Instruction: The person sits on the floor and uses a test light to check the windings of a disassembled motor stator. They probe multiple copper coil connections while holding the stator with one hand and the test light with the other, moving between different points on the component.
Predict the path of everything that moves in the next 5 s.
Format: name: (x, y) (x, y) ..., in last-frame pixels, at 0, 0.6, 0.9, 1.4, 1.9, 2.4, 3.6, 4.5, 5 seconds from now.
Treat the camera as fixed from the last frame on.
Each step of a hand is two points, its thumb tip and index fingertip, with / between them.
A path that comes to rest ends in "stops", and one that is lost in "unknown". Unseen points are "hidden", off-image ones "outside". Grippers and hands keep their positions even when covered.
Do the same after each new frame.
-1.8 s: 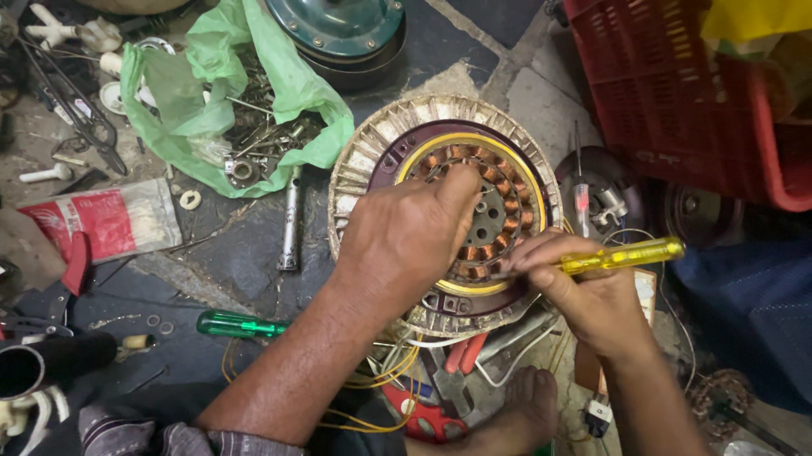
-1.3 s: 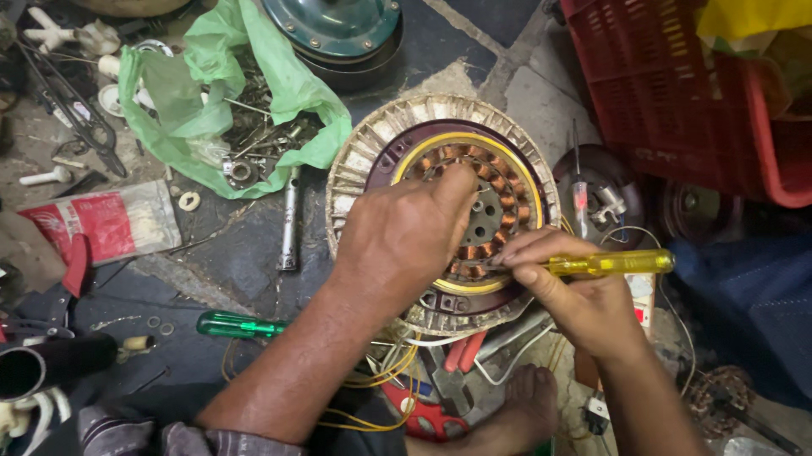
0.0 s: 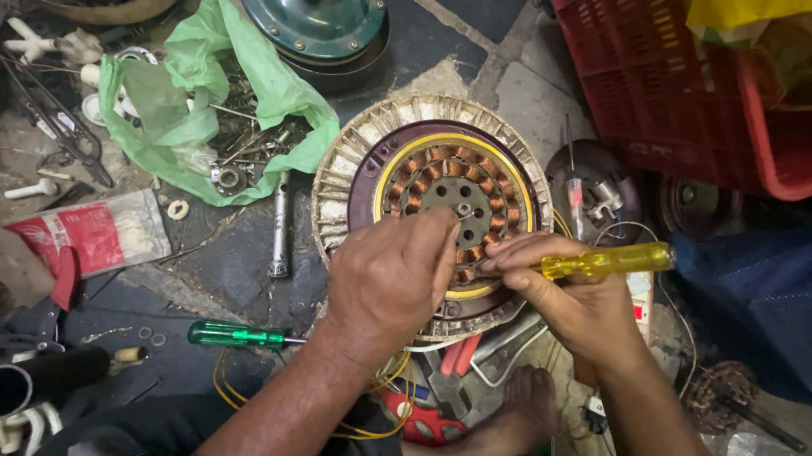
yellow-handled screwdriver: (577, 265) (570, 266) (568, 268) (564, 265) (562, 264) (563, 264) (553, 266) (554, 263) (547, 260)
right hand: (506, 276)/(506, 269) (502, 274)/(503, 268) (502, 275)/(502, 269) (498, 274)/(500, 271) (493, 271)/(500, 268) (493, 268)/(498, 271) (489, 269)/(491, 269) stops

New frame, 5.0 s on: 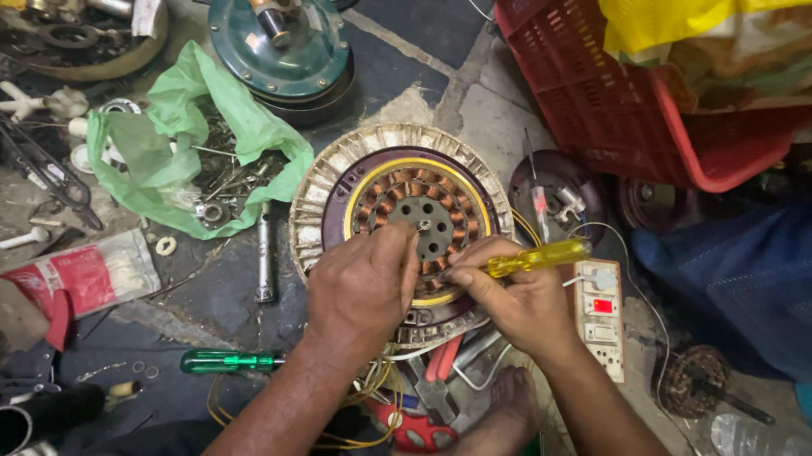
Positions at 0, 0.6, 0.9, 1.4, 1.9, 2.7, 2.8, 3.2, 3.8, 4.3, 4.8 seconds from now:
yellow-handled screwdriver: (513, 263) (502, 267) (501, 269) (504, 267) (503, 267) (504, 266) (501, 270) (504, 291) (511, 279) (502, 283) (587, 292)
right hand: (459, 274)/(461, 274) (450, 278)/(451, 278) (451, 279)/(452, 279) (451, 279)/(452, 277) (452, 280)/(453, 279) (452, 278)/(455, 277) (453, 278)/(456, 277) (451, 290)/(454, 285) (450, 285)/(454, 282) (446, 289)/(449, 285) (526, 276)/(523, 258)

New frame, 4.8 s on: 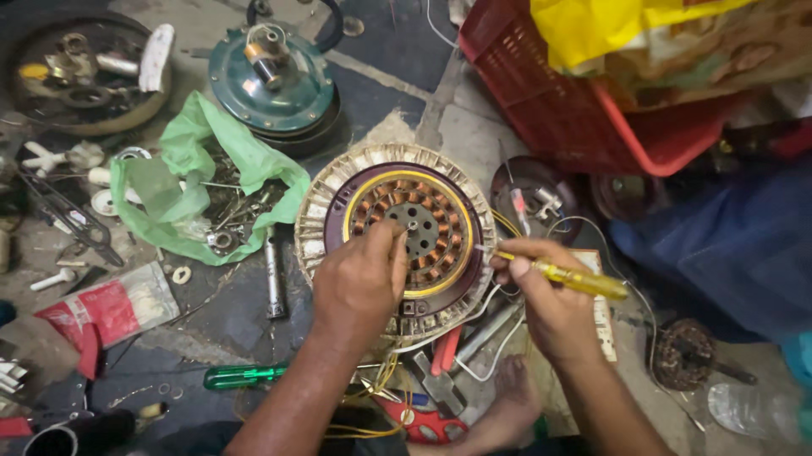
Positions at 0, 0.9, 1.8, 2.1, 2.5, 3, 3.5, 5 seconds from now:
yellow-handled screwdriver: (565, 275) (489, 332) (470, 344) (472, 354) (491, 331) (488, 342) (469, 348) outside
left hand: (405, 241)/(396, 231) (407, 238)/(398, 231) (409, 239)/(401, 232) (409, 240)/(400, 233) (410, 241)/(400, 234) (410, 242)/(400, 235) (408, 244)/(400, 236) (397, 211)/(394, 204)
right hand: (510, 267)/(505, 252) (460, 308)/(464, 297) (457, 332)/(445, 315) (457, 337)/(445, 318) (460, 307)/(471, 296) (453, 312)/(466, 305) (443, 318)/(454, 309) outside/(457, 431)

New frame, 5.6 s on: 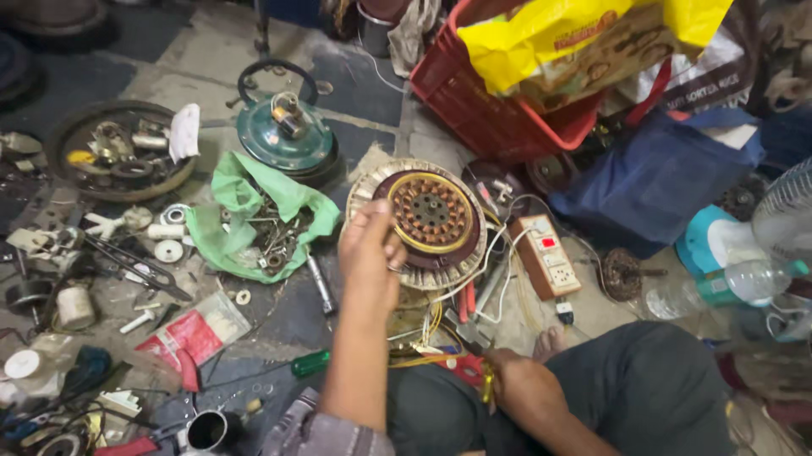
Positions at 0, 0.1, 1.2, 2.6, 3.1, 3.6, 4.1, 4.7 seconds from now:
yellow-handled screwdriver: (487, 381) (485, 368) hidden (504, 346) stops
probe tool with red light and white cord: (486, 195) (486, 195) (486, 195) (510, 287) (511, 290) (512, 290) (512, 290) (528, 276)
left hand: (382, 206)/(385, 207) (406, 210)/(410, 209) (406, 229)/(411, 231) (405, 225)/(407, 227) (409, 226)/(411, 228) (411, 225)/(414, 228) (414, 226)/(418, 229) (432, 239)/(428, 239)
right hand: (488, 375)/(482, 359) (480, 361)/(472, 344) (481, 228)/(477, 222) (529, 299)/(515, 296) (530, 301)/(516, 297) (531, 301)/(517, 297) (531, 302)/(518, 297) (549, 286)/(535, 282)

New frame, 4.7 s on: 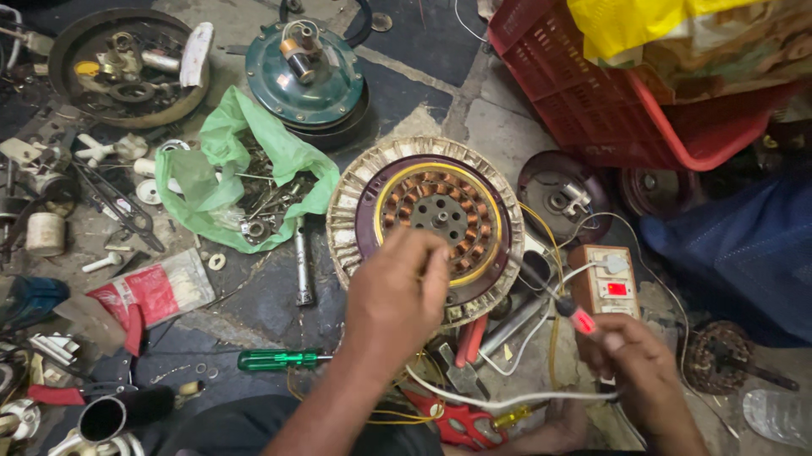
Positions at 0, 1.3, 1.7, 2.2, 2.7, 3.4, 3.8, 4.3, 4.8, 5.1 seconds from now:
probe tool with red light and white cord: (581, 319) (602, 348) (599, 349) (589, 357) (610, 365) (589, 358) (587, 361) (607, 364) (587, 361) (585, 363)
left hand: (444, 256)/(440, 253) (446, 274)/(441, 274) stops
right hand: (607, 341)/(590, 328) (634, 389)/(644, 355) (628, 388)/(639, 366) (632, 397)/(630, 378) (646, 405)/(658, 378) (624, 390)/(631, 372) (627, 395)/(626, 380) (639, 405)/(647, 377) (621, 392)/(627, 374) (626, 397)/(630, 381)

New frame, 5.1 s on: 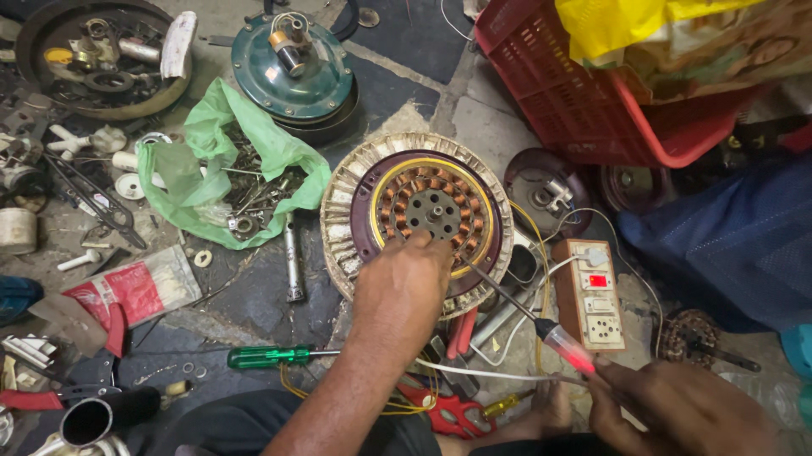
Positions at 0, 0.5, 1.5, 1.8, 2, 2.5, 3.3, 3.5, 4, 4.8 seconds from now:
probe tool with red light and white cord: (570, 351) (602, 357) (573, 351) (569, 353) (564, 354) (567, 357) (565, 355) (560, 353) (575, 358) (567, 353)
right hand: (608, 382)/(611, 366) (631, 404)/(646, 373) (599, 374)/(610, 358) (595, 383)/(601, 367) (596, 391)/(598, 371) (595, 387)/(602, 368) (596, 388)/(599, 368) (592, 394)/(596, 377) (605, 391)/(610, 372) (596, 386)/(601, 367)

